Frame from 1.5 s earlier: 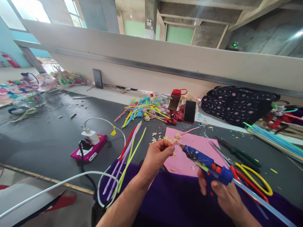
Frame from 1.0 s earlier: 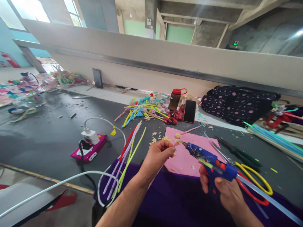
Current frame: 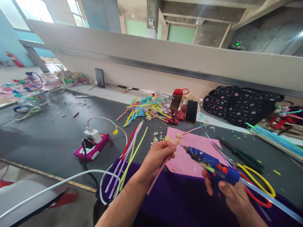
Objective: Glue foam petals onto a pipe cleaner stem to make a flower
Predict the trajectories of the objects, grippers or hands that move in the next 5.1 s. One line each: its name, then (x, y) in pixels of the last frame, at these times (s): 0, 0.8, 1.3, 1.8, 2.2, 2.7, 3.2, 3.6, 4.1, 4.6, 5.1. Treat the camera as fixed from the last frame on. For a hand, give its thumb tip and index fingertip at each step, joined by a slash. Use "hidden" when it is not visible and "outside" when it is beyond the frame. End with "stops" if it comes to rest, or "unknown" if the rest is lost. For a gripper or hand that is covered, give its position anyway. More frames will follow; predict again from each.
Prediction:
blue hot glue gun: (214, 166) (213, 165) (215, 165) (200, 165) (192, 165) (188, 165) (189, 169) stops
pink pipe cleaner stem: (162, 166) (164, 165) (163, 165) (159, 163) (159, 163) (157, 159) (160, 159) (163, 157) (164, 159) (174, 156) (171, 159)
pale yellow foam petal: hidden hidden hidden (173, 154) (173, 154) (173, 154) (172, 154) (180, 149) (174, 143) (185, 139) (180, 141)
left hand: (176, 149)/(175, 153) (178, 151)/(176, 153) (179, 150)/(176, 153) (173, 144)/(170, 147) (170, 143)/(169, 146) (168, 139)/(166, 143) (171, 142)/(169, 146) (173, 142)/(172, 145) (175, 143)/(175, 146) (184, 140)/(182, 142) (180, 140)/(178, 142)

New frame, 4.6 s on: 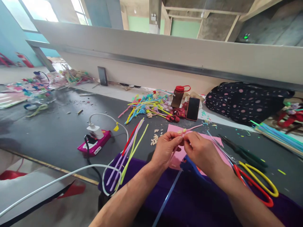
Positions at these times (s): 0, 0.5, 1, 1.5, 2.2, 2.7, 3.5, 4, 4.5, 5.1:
pale yellow foam petal: (182, 136) (177, 138) (177, 138) (177, 138) (176, 138) (178, 139) (179, 141) (177, 140) (175, 137) (178, 140)
left hand: (183, 137)/(181, 139) (178, 137)/(177, 139) (178, 138)/(177, 140) (178, 136)/(176, 139) (177, 136)/(176, 139) (178, 138)/(177, 140) (179, 138)/(177, 140) (178, 137)/(177, 141) (176, 136)/(174, 138) (179, 138)/(177, 141)
right hand: (187, 141)/(184, 143) (182, 142)/(179, 142) (181, 141)/(182, 144) (179, 140)/(180, 143) (181, 141)/(179, 141) (181, 142)/(181, 143) (182, 144)/(181, 145) (182, 143)/(179, 144) (184, 139)/(180, 136) (183, 143)/(181, 143)

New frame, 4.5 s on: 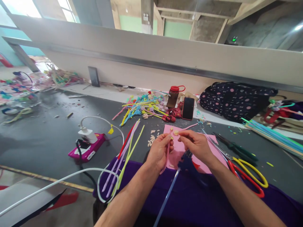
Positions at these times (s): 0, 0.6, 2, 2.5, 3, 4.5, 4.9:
pink pipe cleaner stem: (168, 153) (170, 155) (166, 168) (162, 170) stops
pale yellow foam petal: (172, 137) (176, 140) (186, 140) (185, 142) (186, 144) stops
left hand: (173, 136)/(171, 139) (176, 138)/(174, 141) (184, 144)/(183, 146) (182, 145)/(179, 155) (183, 146)/(179, 156) (185, 149)/(179, 155) (184, 148)/(180, 156)
right hand: (181, 139)/(177, 136) (180, 143)/(178, 143) (195, 138)/(194, 140) (194, 139)/(193, 141) (191, 143)/(189, 145) (192, 145)/(190, 148) (192, 146)/(190, 149)

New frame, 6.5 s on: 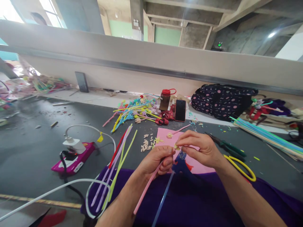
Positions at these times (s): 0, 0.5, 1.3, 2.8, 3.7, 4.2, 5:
pink pipe cleaner stem: (153, 176) (153, 176) (152, 176) (154, 177) (152, 176) (163, 165) (162, 169)
pale yellow foam petal: (176, 147) (175, 146) (176, 145) (179, 149) (174, 145) (167, 139) (164, 144)
left hand: (174, 151)/(171, 155) (174, 150)/(170, 155) (174, 150)/(170, 156) (176, 151)/(173, 159) (172, 149)/(172, 155) (166, 143)/(170, 142) (163, 144)/(164, 145)
right hand: (184, 148)/(176, 146) (185, 147)/(178, 144) (185, 148)/(176, 145) (184, 150)/(181, 151) (182, 145)/(177, 145) (174, 143)/(174, 147) (162, 149)/(164, 155)

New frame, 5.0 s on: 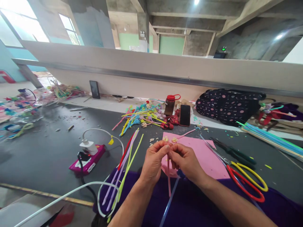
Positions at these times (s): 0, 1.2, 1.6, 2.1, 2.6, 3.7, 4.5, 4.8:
pink pipe cleaner stem: (169, 172) (172, 157) (177, 162) (177, 162) (177, 160) (175, 155) (176, 153) (176, 153)
pale yellow foam petal: (170, 148) (177, 153) (183, 159) (183, 159) (182, 159) (178, 151) stops
left hand: (169, 147)/(170, 148) (173, 155)/(172, 161) (176, 161)/(174, 167) (176, 160)/(174, 166) (176, 159)/(175, 164) (175, 155)/(172, 162) (176, 155)/(175, 157) (176, 155)/(176, 157)
right hand: (168, 152)/(170, 158) (184, 157)/(178, 144) (186, 168)/(177, 153) (185, 167)/(178, 155) (183, 164)/(179, 158) (186, 158)/(178, 144) (183, 154)/(180, 146) (183, 152)/(180, 148)

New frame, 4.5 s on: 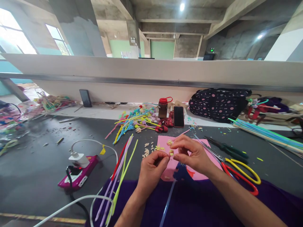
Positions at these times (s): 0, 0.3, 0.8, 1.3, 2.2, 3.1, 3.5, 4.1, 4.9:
pink pipe cleaner stem: (169, 157) (169, 157) (169, 156) (169, 156) (147, 178) (147, 174) (150, 176) (154, 175) (158, 176)
pale yellow foam petal: (172, 153) (172, 154) (171, 152) (171, 152) (160, 147) (158, 147) (159, 147) (161, 143) (164, 146)
pale yellow foam petal: hidden hidden hidden hidden (164, 163) (162, 160) (167, 154) stops
left hand: (169, 159)/(169, 161) (169, 159)/(169, 161) (168, 159)/(169, 161) (169, 158)/(168, 161) (157, 151)/(157, 157) (159, 151)/(158, 157) (162, 153)/(160, 157) (161, 148)/(162, 153) (165, 151)/(166, 155)
right hand: (174, 157)/(171, 150) (174, 155)/(172, 152) (175, 155)/(172, 149) (176, 153)/(172, 150) (175, 150)/(169, 149) (166, 159)/(165, 161) (172, 155)/(170, 156) (171, 153)/(171, 149) (168, 152)/(169, 149)

